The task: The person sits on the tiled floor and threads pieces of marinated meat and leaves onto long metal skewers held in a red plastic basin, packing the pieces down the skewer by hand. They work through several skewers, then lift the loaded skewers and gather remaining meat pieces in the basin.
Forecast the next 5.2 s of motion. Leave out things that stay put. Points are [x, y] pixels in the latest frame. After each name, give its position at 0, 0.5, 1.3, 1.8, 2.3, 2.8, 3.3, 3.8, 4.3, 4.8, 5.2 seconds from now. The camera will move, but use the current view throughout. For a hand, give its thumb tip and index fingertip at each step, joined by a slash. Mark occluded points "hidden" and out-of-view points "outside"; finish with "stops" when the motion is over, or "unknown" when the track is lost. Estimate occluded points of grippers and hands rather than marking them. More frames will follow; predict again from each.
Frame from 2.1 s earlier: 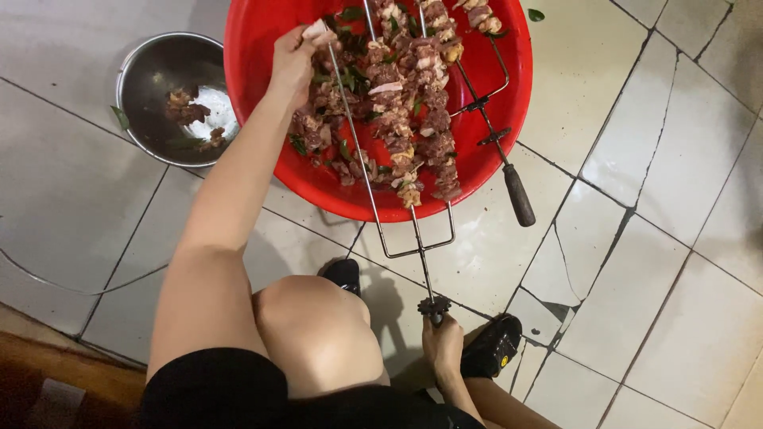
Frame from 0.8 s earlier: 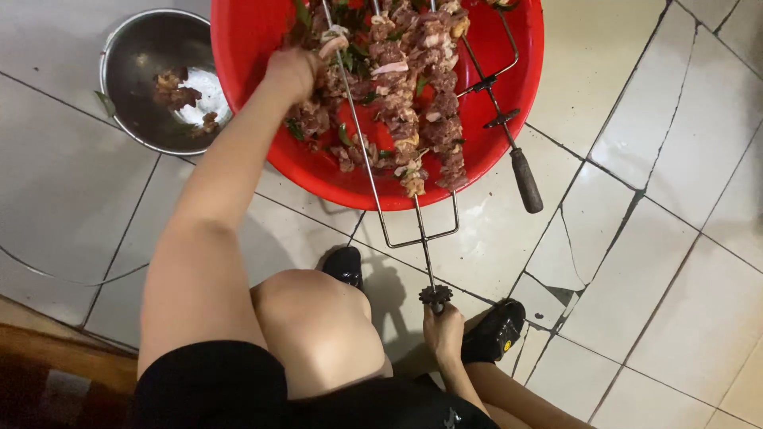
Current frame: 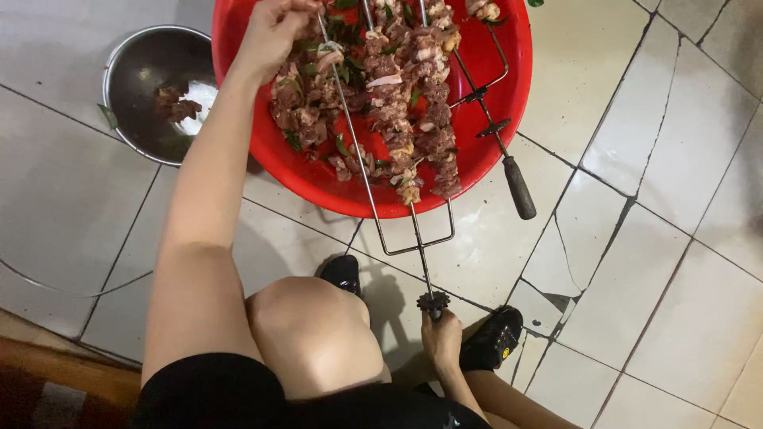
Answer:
three-pronged metal skewer with gear handle: [405, 175] [405, 175] [398, 178] [423, 186] [420, 177] stops
small pink meat chunk: [304, 6] [322, 13] [343, 52] [343, 52] [343, 52] hidden hidden hidden hidden hidden hidden
meat piece with green leaf: hidden hidden hidden [323, 31] [345, 21] [352, 51] [352, 51] [352, 51] [352, 51] hidden hidden
marbled meat chunk: hidden hidden hidden hidden hidden hidden [328, 16] [330, 18] [341, 20] [353, 43] [353, 43]
left hand: [306, 17]/[315, 11] [317, 11]/outside [298, 27]/[307, 27] [319, 24]/[325, 15] [338, 14]/[344, 16] [352, 104]/[356, 95] [324, 4]/outside outside [331, 11]/[330, 17] [327, 57]/[334, 31] [328, 127]/[325, 111]

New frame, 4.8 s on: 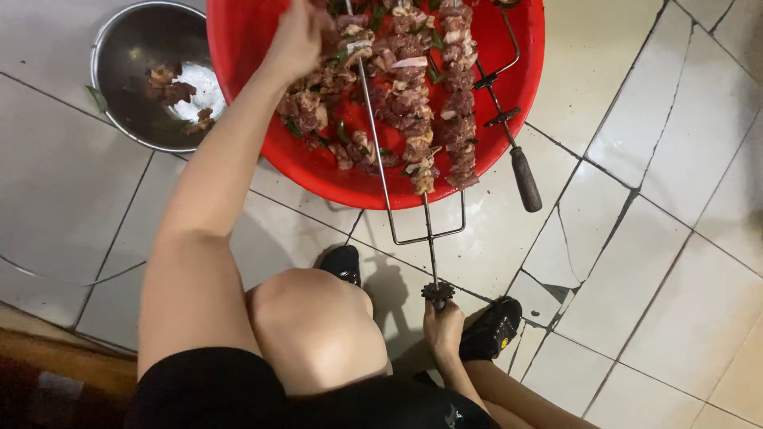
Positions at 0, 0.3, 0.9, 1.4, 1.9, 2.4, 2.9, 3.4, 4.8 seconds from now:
left hand: [324, 41]/[331, 13] [324, 114]/[321, 98] [331, 74]/[340, 66] [354, 131]/[363, 116] [349, 91]/[362, 77] [384, 166]/[383, 158] [345, 93]/[346, 68] [341, 164]/[342, 149] [358, 180]/[355, 165]

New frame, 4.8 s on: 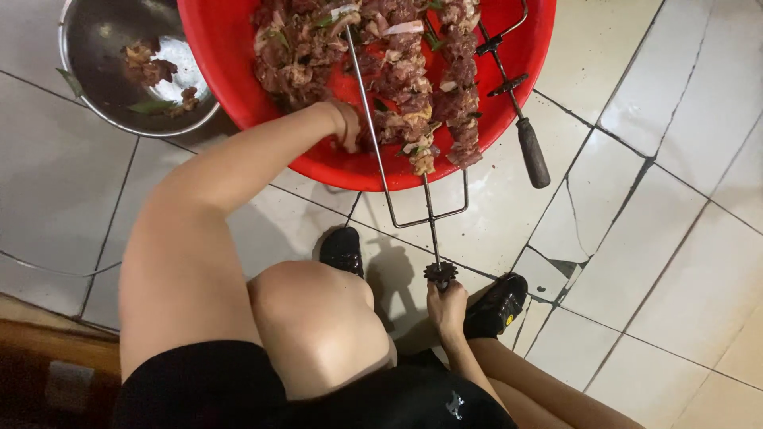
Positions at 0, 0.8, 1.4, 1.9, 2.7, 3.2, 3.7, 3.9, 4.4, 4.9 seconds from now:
reddish meat chunk: hidden hidden hidden hidden hidden outside outside outside outside [320, 3]

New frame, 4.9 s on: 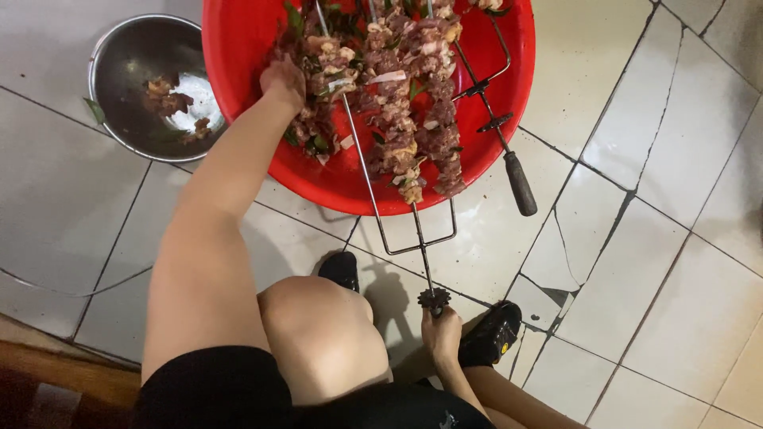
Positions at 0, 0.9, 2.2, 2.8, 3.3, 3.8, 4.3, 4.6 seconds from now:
reddish meat chunk: [284, 57] [303, 6] [330, 39] [330, 39] [330, 39] hidden hidden hidden
meat chunk with white fat: hidden hidden [285, 59] [303, 17] outside [333, 25] [348, 33] [348, 33]
left hand: [298, 83]/[294, 60] [304, 2]/outside [299, 90]/[306, 72] [302, 17]/[310, 11] outside [308, 28]/[337, 13] [308, 86]/[310, 56] [300, 93]/[298, 56]

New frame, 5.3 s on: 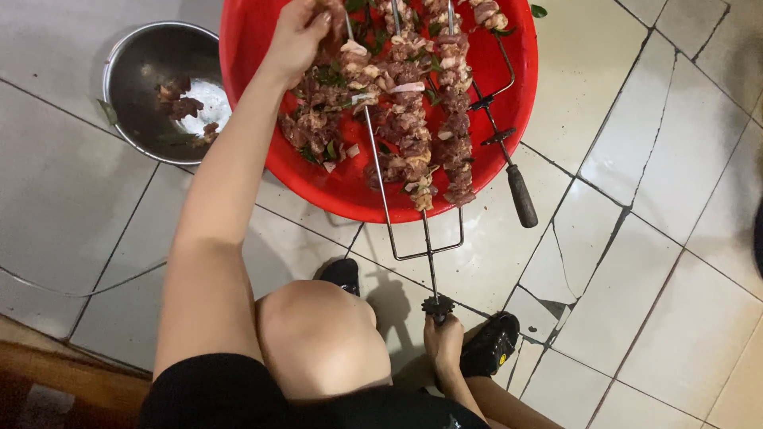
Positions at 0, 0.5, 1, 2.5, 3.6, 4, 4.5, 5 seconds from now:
pale fatty meat strip: [364, 100] [364, 100] [364, 100] [352, 91] [384, 204] stops
dark red meat chunk: [334, 17] [357, 19] [342, 40] hidden hidden hidden hidden hidden
dark red meat chunk: hidden hidden hidden hidden hidden hidden [307, 47] [340, 13]
left hand: [328, 12]/[338, 6] [344, 17]/[354, 19] [330, 44]/[304, 40] [333, 16]/[343, 18] [342, 81]/[352, 88] [293, 127]/[296, 115] [307, 49]/[312, 46] [331, 9]/[342, 4]

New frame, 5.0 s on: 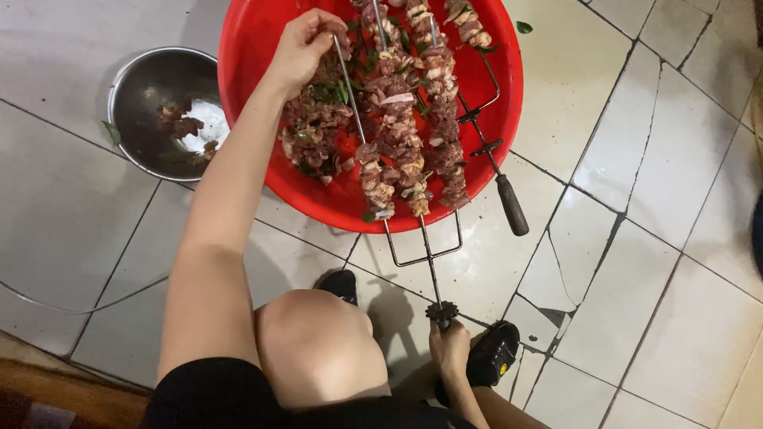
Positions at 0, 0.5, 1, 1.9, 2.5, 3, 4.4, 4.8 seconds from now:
pale pink meat chunk: hidden hidden hidden [335, 43] [335, 37] [342, 57] [355, 94] [355, 94]
reddish meat chunk: hidden hidden hidden hidden hidden hidden [318, 37] [342, 38]
left hand: [329, 31]/[339, 26] [325, 39]/[340, 30] [304, 130]/[315, 109] [339, 35]/[341, 37] [330, 27]/[334, 34] [333, 59]/[345, 61] [313, 11]/[318, 24] [340, 35]/[348, 31]

